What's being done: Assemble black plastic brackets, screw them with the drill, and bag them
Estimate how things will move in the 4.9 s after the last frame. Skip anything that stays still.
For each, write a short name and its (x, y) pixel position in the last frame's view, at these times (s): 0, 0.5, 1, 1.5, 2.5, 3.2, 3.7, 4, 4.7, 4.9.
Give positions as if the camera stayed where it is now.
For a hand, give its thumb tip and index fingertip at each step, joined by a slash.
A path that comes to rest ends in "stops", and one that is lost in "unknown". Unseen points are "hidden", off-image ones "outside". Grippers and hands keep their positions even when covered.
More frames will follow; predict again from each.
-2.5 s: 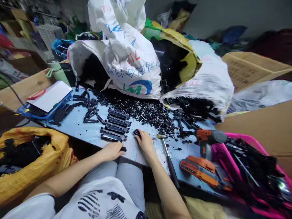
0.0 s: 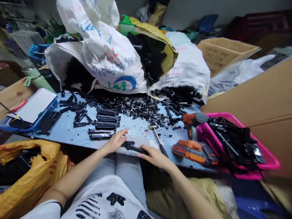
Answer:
black plastic bracket: (128, 144) (124, 142) (124, 144) (127, 141) (126, 141) (126, 141) (128, 143) (133, 144) stops
black plastic bracket arm: (139, 150) (145, 151) (149, 150) (147, 150) (147, 150) (147, 150) (147, 146) (152, 146) stops
left hand: (128, 139)/(131, 132) (137, 155)/(134, 142) (134, 153)/(132, 143) (138, 119)/(139, 119) (120, 134)/(119, 136) (119, 140)/(123, 136) (124, 143)/(127, 139) (132, 146)/(135, 141) stops
right hand: (138, 155)/(137, 151) (140, 154)/(142, 151) (140, 151)/(141, 147) (159, 132)/(159, 130) (141, 138)/(141, 137) (138, 143)/(137, 144) (141, 149)/(138, 141) stops

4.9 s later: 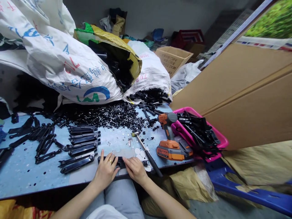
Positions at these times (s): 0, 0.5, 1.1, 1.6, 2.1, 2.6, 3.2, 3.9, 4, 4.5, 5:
black plastic bracket: (119, 161) (119, 161) (112, 162) (113, 164) (118, 161) (112, 171) (110, 169) outside outside (81, 174) hidden
black plastic bracket arm: (135, 164) (134, 165) (133, 166) (133, 166) (125, 167) (123, 179) (117, 178) outside outside hidden hidden
left hand: (118, 166)/(120, 159) (118, 166)/(120, 159) (101, 175)/(101, 174) (104, 176)/(103, 177) (116, 171)/(116, 160) (110, 166)/(103, 168) (105, 166)/(99, 171) outside outside (85, 178)/(82, 161) (89, 151)/(80, 141)
right hand: (127, 165)/(122, 157) (127, 165)/(122, 158) (99, 167)/(94, 163) (101, 166)/(95, 161) (123, 168)/(127, 157) (122, 182)/(131, 172) (112, 185)/(116, 168) outside outside (153, 137)/(161, 130) (157, 128)/(161, 129)

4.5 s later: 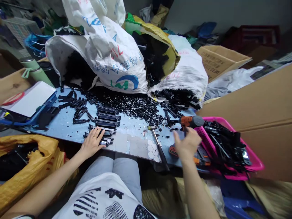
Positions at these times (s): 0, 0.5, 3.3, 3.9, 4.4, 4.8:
orange cordless drill: (189, 131) (188, 140) hidden hidden (117, 97) (100, 92)
left hand: (107, 144)/(106, 132) (112, 127)/(106, 117) (114, 122)/(108, 115) (113, 120)/(106, 114) (118, 121)/(115, 113) (118, 121)/(115, 113)
right hand: (173, 132)/(184, 128) (178, 128)/(181, 130) unknown

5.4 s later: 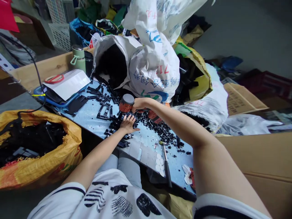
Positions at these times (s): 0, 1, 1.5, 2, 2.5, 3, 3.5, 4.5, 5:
orange cordless drill: (137, 108) (132, 124) (128, 130) (161, 123) (161, 121) (158, 125) (156, 129) (153, 142) (197, 168)
left hand: (140, 129)/(135, 119) (134, 141)/(128, 127) (134, 140)/(129, 128) (121, 147)/(125, 135) (123, 144)/(124, 132) (123, 144)/(124, 131) (122, 144)/(124, 131) (122, 143)/(124, 132) (126, 144)/(126, 140)
right hand: (134, 113)/(136, 113) (127, 129)/(129, 129) (122, 136)/(123, 136) (149, 122)/(152, 122) (151, 120)/(153, 120) (150, 127)/(150, 126) (146, 131)/(146, 130) (144, 149)/(143, 146) (184, 152)/(185, 153)

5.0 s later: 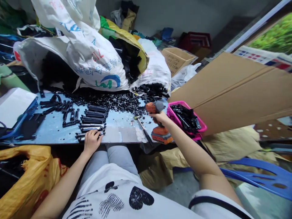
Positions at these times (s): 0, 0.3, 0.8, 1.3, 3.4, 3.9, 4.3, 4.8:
orange cordless drill: (159, 122) (162, 121) (165, 119) stops
orange-yellow woven sack: (27, 179) (27, 179) (27, 179) (27, 179) (25, 195) (25, 184) (16, 187) (13, 195)
bunch of black plastic brackets: (94, 122) (94, 122) (95, 121) (93, 128) outside stops
left hand: (102, 135)/(101, 132) (103, 135)/(101, 132) (102, 136)/(102, 132) (89, 141)/(89, 142) outside outside outside outside

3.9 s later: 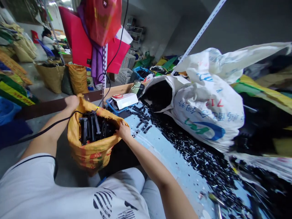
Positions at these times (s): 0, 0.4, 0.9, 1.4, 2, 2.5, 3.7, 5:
short black plastic link: hidden hidden hidden (140, 133) (156, 140) (157, 143) (161, 153) (176, 172)
stack of black plastic bars: hidden hidden hidden hidden hidden hidden (185, 179) (185, 185)
left hand: (78, 99)/(76, 102) (77, 98)/(71, 100) (93, 111)/(90, 110) (141, 138)/(139, 133) (155, 142)/(154, 140) (156, 144)/(156, 141) (159, 153)/(161, 151) (177, 174)/(180, 170)
right hand: (117, 130)/(120, 122) (115, 126)/(119, 123) (113, 141)/(114, 139) (155, 166)/(154, 167) (174, 153)/(172, 153) (183, 129)/(180, 129) (188, 183)/(194, 181) (188, 178)/(184, 169)

